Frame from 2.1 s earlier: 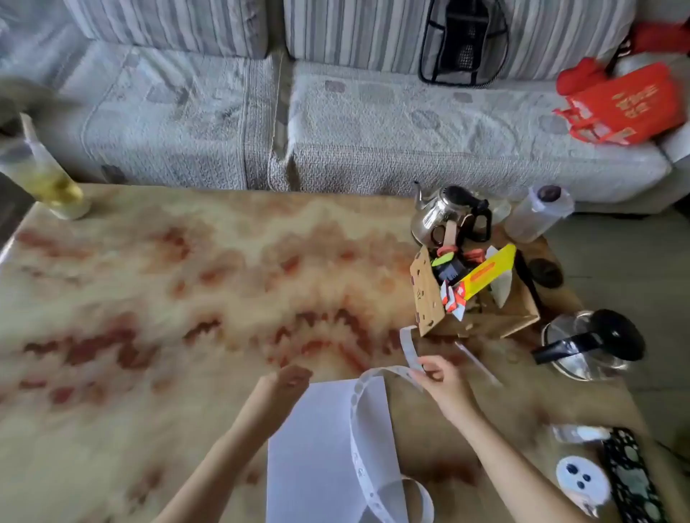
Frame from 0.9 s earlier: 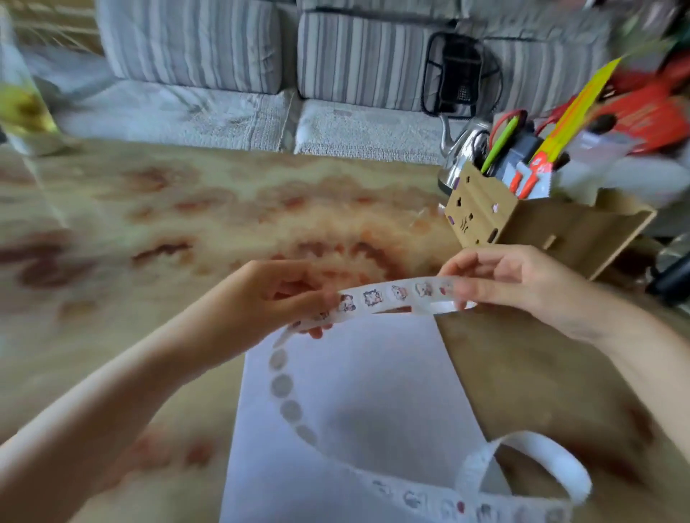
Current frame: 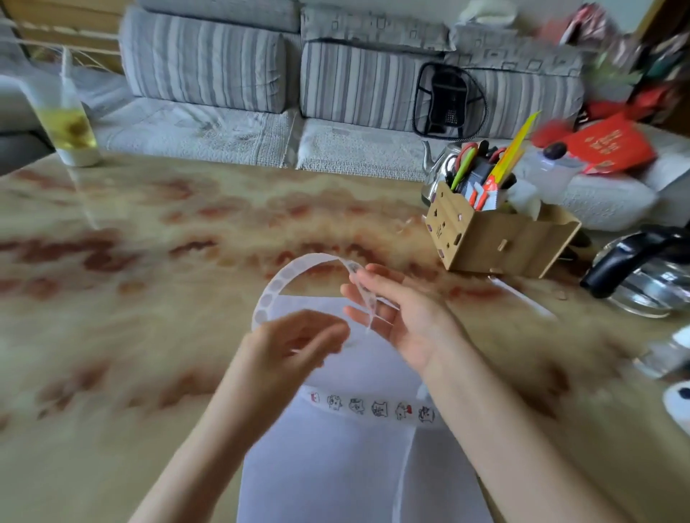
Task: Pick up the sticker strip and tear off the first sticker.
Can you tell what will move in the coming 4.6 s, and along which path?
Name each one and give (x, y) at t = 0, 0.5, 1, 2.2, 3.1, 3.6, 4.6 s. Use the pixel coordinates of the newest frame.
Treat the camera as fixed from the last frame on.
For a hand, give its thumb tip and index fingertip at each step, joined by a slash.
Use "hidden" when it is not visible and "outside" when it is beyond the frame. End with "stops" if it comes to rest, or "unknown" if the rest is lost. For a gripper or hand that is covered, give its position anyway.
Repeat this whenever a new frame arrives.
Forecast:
white cartoon sticker strip: (318, 398) (312, 395) (309, 395) (300, 368) (314, 379) (192, 386) (183, 390)
round cartoon cat sticker: hidden hidden hidden hidden (298, 268) (214, 229) (202, 242)
round cartoon cat sticker: hidden hidden hidden hidden (293, 290) (213, 254) (202, 262)
round cat sticker with red heart: hidden hidden hidden hidden (287, 314) (211, 279) (198, 286)
left hand: (349, 331)/(352, 330) (339, 337)/(339, 331) (301, 318)/(303, 313) (279, 305)/(280, 275) (304, 331)/(307, 288) (228, 290)/(228, 249) (212, 295)/(211, 256)
right hand: (351, 278)/(361, 272) (318, 272)/(334, 268) (383, 366)/(368, 359) (352, 306)/(340, 312) (370, 320)/(372, 303) (223, 338)/(215, 342) (221, 293)/(215, 287)

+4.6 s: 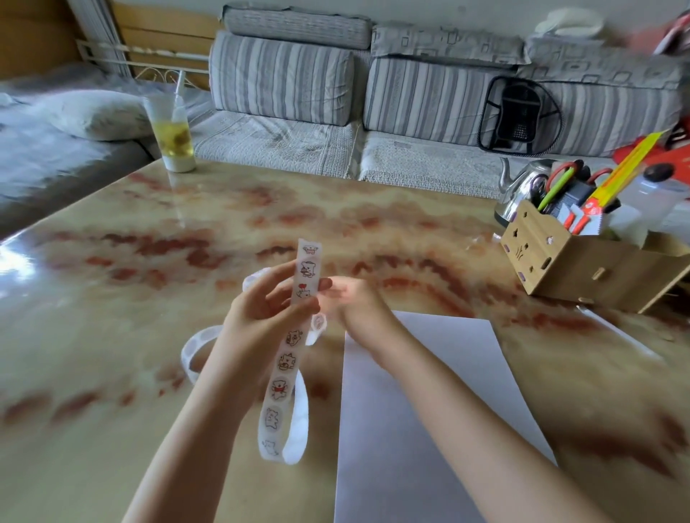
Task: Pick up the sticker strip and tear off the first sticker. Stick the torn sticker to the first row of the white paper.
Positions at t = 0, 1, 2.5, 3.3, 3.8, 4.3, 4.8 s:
white cartoon sticker strip: (279, 388) (305, 396) (326, 394) (302, 409) (323, 421) (326, 427) (327, 430)
round sticker with square cartoon: hidden (311, 280) (317, 302) (378, 302) (366, 305) (356, 312) (355, 314)
round cartoon cat sticker: (310, 250) (311, 302) (319, 323) (311, 334) (342, 363) (344, 371) (344, 372)
round cartoon cat sticker: (308, 270) (310, 323) (320, 347) (309, 356) (337, 381) (338, 389) (339, 390)
round cat sticker with red heart: (304, 291) (308, 348) (322, 370) (306, 381) (330, 401) (332, 408) (334, 409)
left hand: (316, 302)/(316, 264) (298, 282)/(303, 280) (308, 285)/(319, 296) (308, 296)/(317, 314) (342, 326)/(345, 347) (341, 333)/(343, 351) (342, 335)/(343, 355)
right hand: (312, 298)/(304, 292) (310, 307)/(310, 299) (321, 296)/(320, 298) (385, 304)/(384, 305) (371, 306)/(371, 307) (361, 313)/(363, 311) (360, 316)/(362, 314)

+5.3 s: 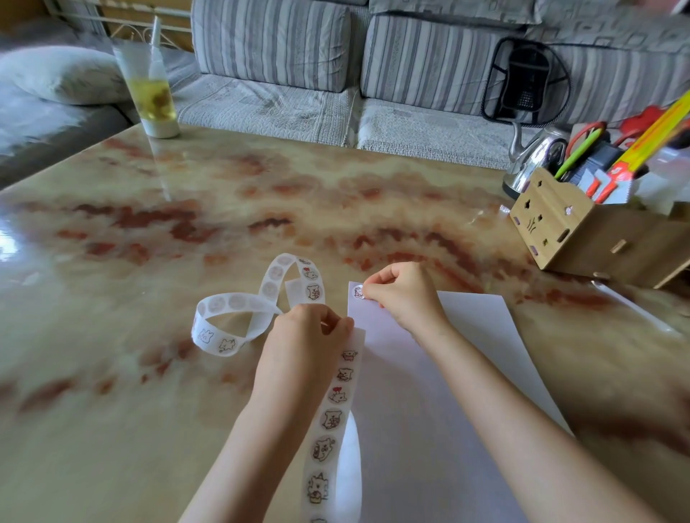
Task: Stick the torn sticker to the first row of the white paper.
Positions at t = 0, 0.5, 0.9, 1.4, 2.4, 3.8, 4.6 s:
white cartoon sticker strip: (331, 417) (332, 418) (332, 418) (333, 418) (348, 394) (367, 382) (367, 370)
round cartoon cat sticker: (349, 355) (350, 355) (350, 355) (350, 356) (342, 313) (356, 317) (380, 281)
round cartoon cat sticker: (344, 374) (346, 375) (345, 375) (346, 375) (345, 339) (359, 341) (359, 352)
round cat sticker with red heart: (339, 395) (339, 395) (338, 395) (339, 396) (346, 365) (362, 365) (367, 368)
left hand: (346, 314)/(346, 338) (347, 314)/(345, 338) (347, 314)/(345, 338) (347, 314)/(345, 338) (332, 267)/(343, 294) (345, 293)/(358, 314) (347, 312)/(348, 340)
right hand: (367, 293)/(366, 292) (363, 291)/(364, 289) (363, 292)/(365, 287) (358, 285)/(371, 278) (347, 309)/(354, 301) (359, 311)/(364, 315) (386, 281)/(388, 283)

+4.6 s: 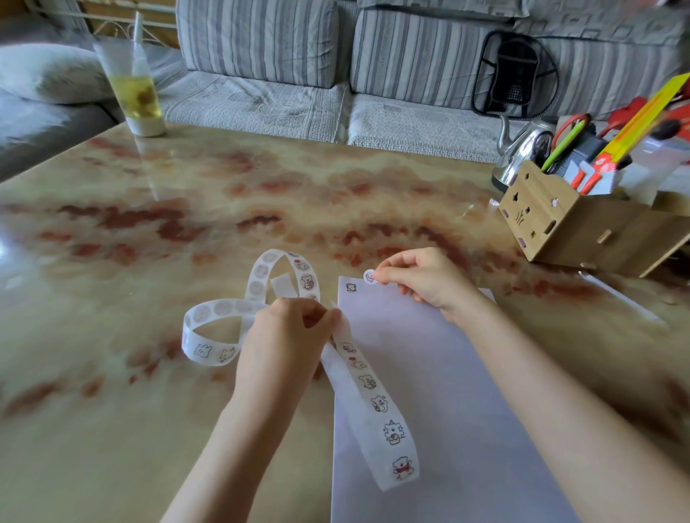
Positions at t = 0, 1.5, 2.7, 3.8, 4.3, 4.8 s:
white cartoon sticker strip: (357, 364) (362, 367) (355, 362) (367, 365) stops
round cartoon cat sticker: (370, 276) (366, 288) hidden hidden (367, 290) (367, 290)
round cartoon cat sticker: (348, 347) hidden (340, 314) (352, 320) (385, 283) (386, 288)
round cat sticker with red heart: (357, 362) (356, 357) (347, 337) (359, 342) (362, 347) (363, 354)
left hand: (336, 307)/(337, 336) (339, 312)/(336, 339) (324, 270)/(325, 304) (342, 286)/(355, 310) (339, 303)/(343, 334) (344, 312)/(339, 342)
right hand: (375, 276)/(378, 278) (365, 289)/(371, 290) (343, 308)/(346, 298) (351, 310)/(358, 314) (387, 281)/(389, 282) (388, 284)/(390, 285)

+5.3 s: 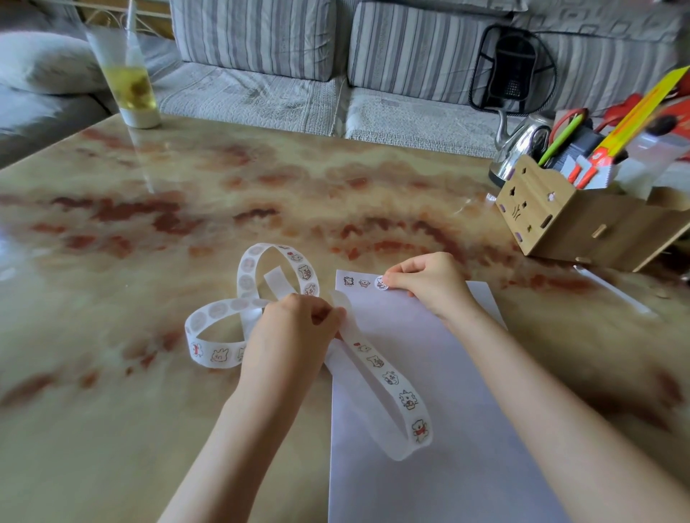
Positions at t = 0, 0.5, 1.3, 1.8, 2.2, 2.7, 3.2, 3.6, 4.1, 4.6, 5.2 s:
white cartoon sticker strip: (370, 357) (370, 357) (371, 357) (371, 357) (371, 357) (371, 357) (377, 351) (373, 344) (386, 344) stops
round cat sticker with red heart: (361, 346) (362, 347) (362, 348) (362, 348) (361, 347) (361, 346) (365, 331) (362, 318) (372, 304) (377, 311) (379, 313)
left hand: (342, 304)/(338, 333) (342, 305)/(336, 335) (342, 305)/(336, 334) (340, 307)/(330, 334) (340, 307)/(328, 333) (340, 307)/(332, 334) (342, 286)/(348, 315) (340, 268)/(349, 300) (363, 279)/(373, 305) (371, 287)/(382, 307) (373, 287)/(384, 307)
right hand: (381, 281)/(384, 282) (380, 281)/(383, 285) (379, 281)/(384, 283) (382, 272)/(394, 266) (372, 264)/(396, 266) (370, 268)/(393, 269) (392, 260)/(388, 267) (370, 313)/(371, 301) (379, 299)/(377, 297) (380, 306)/(383, 305) (383, 307)/(382, 305)

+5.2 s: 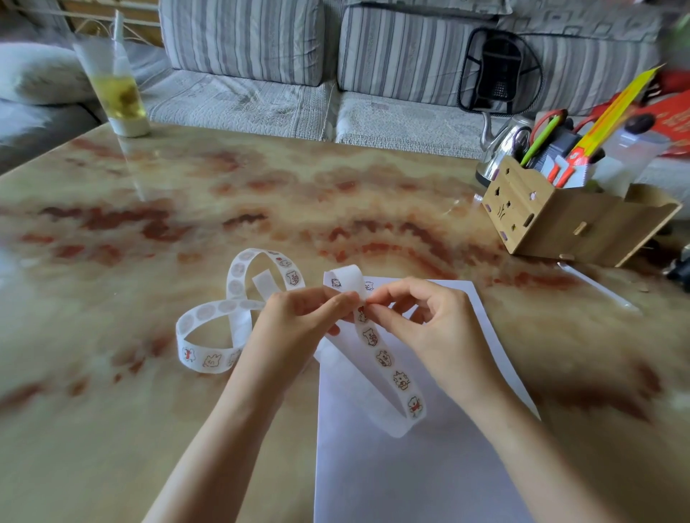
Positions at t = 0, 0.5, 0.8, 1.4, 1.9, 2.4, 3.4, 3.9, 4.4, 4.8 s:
white cartoon sticker strip: (373, 343) (369, 345) (361, 351) (361, 356) (361, 357) (362, 356) (361, 356) (361, 356) (362, 348) (371, 347)
round cat sticker with red heart: (361, 314) (362, 313) (398, 279) (386, 284) (384, 285) (385, 285) (384, 286) (384, 287) hidden hidden
left hand: (356, 288)/(366, 308) (348, 293)/(358, 316) (338, 309)/(343, 333) (339, 315)/(342, 332) (338, 316)/(340, 330) (337, 317)/(340, 332) (337, 315)/(337, 326) (337, 315)/(337, 327) (326, 277)/(333, 298) (340, 272)/(349, 300)
right hand: (366, 307)/(365, 306) (365, 309)/(371, 315) (403, 277)/(405, 279) (390, 282)/(392, 283) (389, 285)/(390, 286) (389, 285)/(389, 288) (374, 278)/(397, 273) (381, 282)/(396, 275) (354, 304)/(358, 302) (361, 316)/(362, 307)

